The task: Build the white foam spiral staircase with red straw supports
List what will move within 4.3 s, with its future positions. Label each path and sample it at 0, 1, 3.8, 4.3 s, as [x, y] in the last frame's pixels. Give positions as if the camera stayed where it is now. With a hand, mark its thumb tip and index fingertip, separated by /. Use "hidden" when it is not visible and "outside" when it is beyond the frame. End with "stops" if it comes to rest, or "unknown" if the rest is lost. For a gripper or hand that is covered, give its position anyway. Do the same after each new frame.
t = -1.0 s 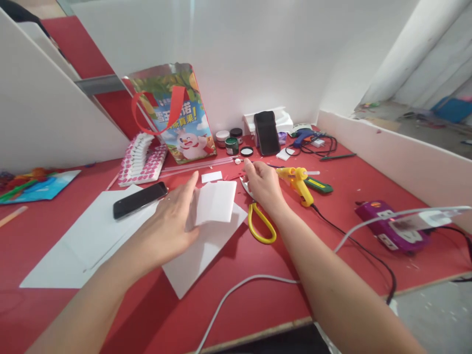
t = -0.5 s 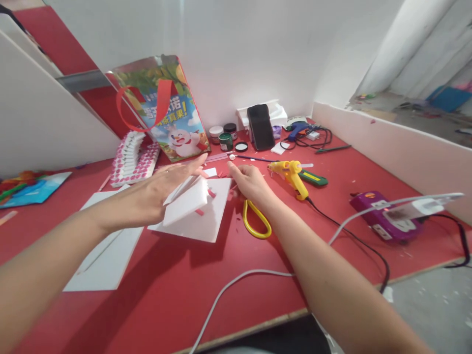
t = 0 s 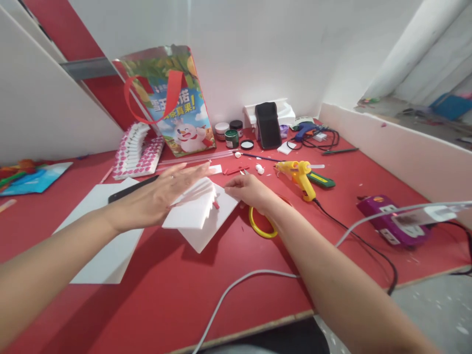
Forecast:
white foam spiral staircase on base: [199, 209] [201, 220] [204, 196] [203, 194]
short red straw piece: hidden [232, 169] [234, 175] [187, 241]
left hand: [191, 203]/[208, 168] [175, 217]/[177, 210] [191, 228]/[179, 196] [179, 247]/[185, 236]
right hand: [226, 189]/[225, 191] [228, 209]/[224, 203] [237, 176]/[236, 180] [190, 248]/[183, 246]

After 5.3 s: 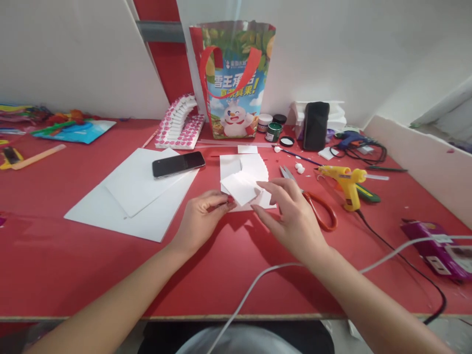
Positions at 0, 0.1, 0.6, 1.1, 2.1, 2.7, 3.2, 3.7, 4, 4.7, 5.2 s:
scissors with yellow and red handles: [301, 193] [301, 193] [301, 193] [297, 193] [339, 242] [329, 244] [335, 249] [337, 236] [340, 235] [349, 228] [308, 215]
short red straw piece: [231, 201] [230, 201] [228, 199] [232, 208] [296, 212] [297, 217] [302, 217] [314, 214] [314, 217] [315, 225] [261, 229]
left hand: [233, 203]/[236, 207] [233, 204]/[237, 209] [231, 202]/[232, 214] [236, 214]/[235, 220] [304, 214]/[298, 233] [302, 219]/[296, 236] [306, 221]/[300, 236] [319, 209]/[313, 222] [317, 211]/[315, 223] [324, 218]/[309, 228] [258, 220]/[257, 242]
right hand: [258, 203]/[256, 188] [253, 204]/[250, 189] [252, 199]/[246, 188] [292, 207]/[300, 195] [326, 278]/[330, 237] [320, 280]/[325, 236] [324, 272]/[329, 244] [329, 245]/[335, 238] [330, 238]/[339, 244] [338, 227]/[354, 241] [317, 220]/[321, 218]

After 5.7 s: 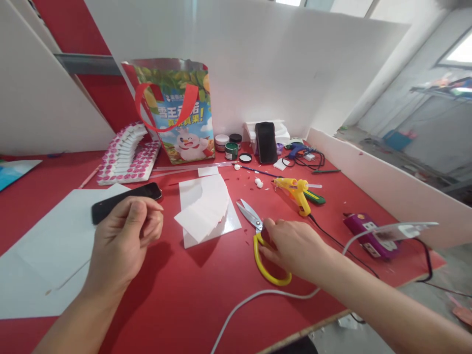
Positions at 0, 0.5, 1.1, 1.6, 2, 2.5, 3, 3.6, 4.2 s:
short red straw piece: [156, 205] [157, 212] [158, 212] [161, 213] [161, 214] [162, 213] stops
left hand: [146, 199]/[158, 212] [148, 208]/[158, 216] [150, 208]/[159, 216] [152, 210]/[161, 218] [155, 212]/[162, 218] [154, 212]/[162, 219] [156, 213]/[163, 220] stops
right hand: [266, 242]/[272, 236] [231, 177]/[226, 177] [240, 173]/[235, 176] [248, 179]/[241, 179] [251, 182]/[245, 186] [252, 187]/[247, 187] [243, 184]/[240, 183] [244, 193]/[237, 195] [242, 198]/[234, 197]

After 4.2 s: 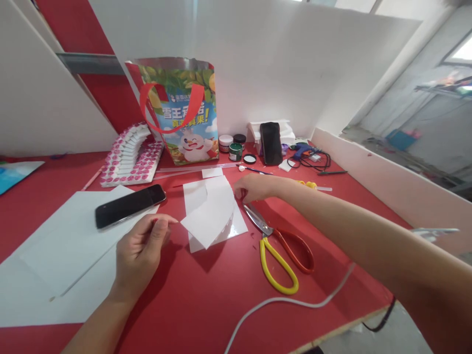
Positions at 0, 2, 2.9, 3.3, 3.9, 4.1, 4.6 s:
short red straw piece: [171, 219] [165, 212] [196, 249] [201, 246] [209, 242] stops
left hand: [165, 219]/[172, 225] [165, 212]/[169, 211] [200, 241]/[203, 246] [200, 240]/[206, 250] [212, 234]/[217, 243] stops
right hand: [248, 201]/[240, 200] [306, 262]/[318, 274] [247, 209]/[244, 211] [227, 232]/[216, 216] [226, 221]/[213, 214] [227, 220]/[215, 212] [222, 230]/[212, 213]

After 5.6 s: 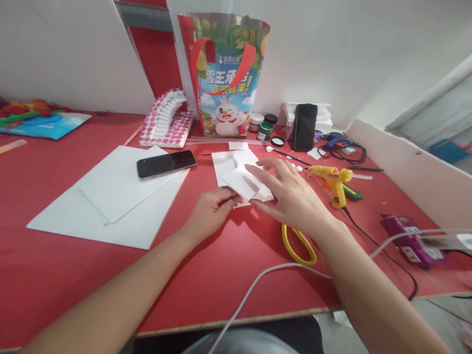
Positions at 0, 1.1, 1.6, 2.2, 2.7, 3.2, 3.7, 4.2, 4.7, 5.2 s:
scissors with yellow and red handles: [291, 228] [291, 228] [291, 228] [291, 228] [291, 228] [291, 228] [291, 228] [291, 228] [291, 228] [298, 219]
short red straw piece: [237, 203] [235, 198] [236, 198] [237, 199] [238, 200] [242, 185] [239, 194] [249, 222] [276, 233] [272, 225]
left hand: [239, 199]/[243, 204] [237, 197]/[242, 202] [238, 197]/[244, 201] [237, 199]/[242, 201] [240, 199]/[244, 202] [244, 193]/[246, 195] [239, 201]/[241, 203] [253, 223]/[252, 228] [280, 236]/[276, 243] [277, 224]/[269, 229]
right hand: [253, 197]/[247, 169] [251, 196]/[235, 180] [252, 197]/[237, 181] [268, 193]/[269, 170] [261, 191]/[247, 179] [261, 181]/[247, 168] [258, 186]/[246, 173] [273, 198]/[265, 172] [280, 227]/[277, 231] [299, 238]/[305, 230]

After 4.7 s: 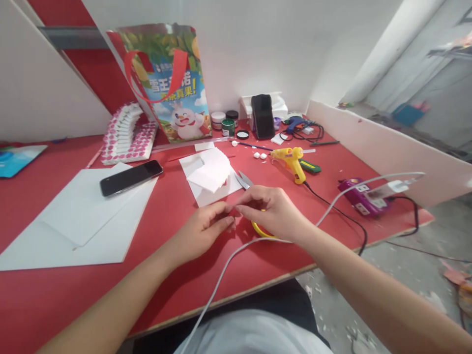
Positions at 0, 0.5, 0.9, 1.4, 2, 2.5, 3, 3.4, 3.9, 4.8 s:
scissors with yellow and red handles: [255, 203] [259, 199] [262, 196] [302, 213] [301, 216] [301, 207] [276, 187] [261, 175] [256, 193] [256, 193]
short red straw piece: [234, 214] [233, 209] [245, 205] [262, 197] [271, 194] [277, 202] [274, 203] [220, 223] [204, 206] [206, 196]
left hand: [237, 216]/[237, 224] [234, 207]/[233, 214] [243, 203]/[248, 212] [262, 195]/[262, 211] [273, 196]/[272, 209] [272, 199]/[280, 205] [269, 197]/[270, 204] [219, 204]/[216, 207] [213, 203]/[209, 203] [206, 196]/[204, 196]
right hand: [236, 209]/[235, 213] [265, 215]/[271, 208] [273, 205]/[272, 197] [296, 258]/[295, 209] [292, 242]/[295, 214] [288, 216]/[306, 221] unknown

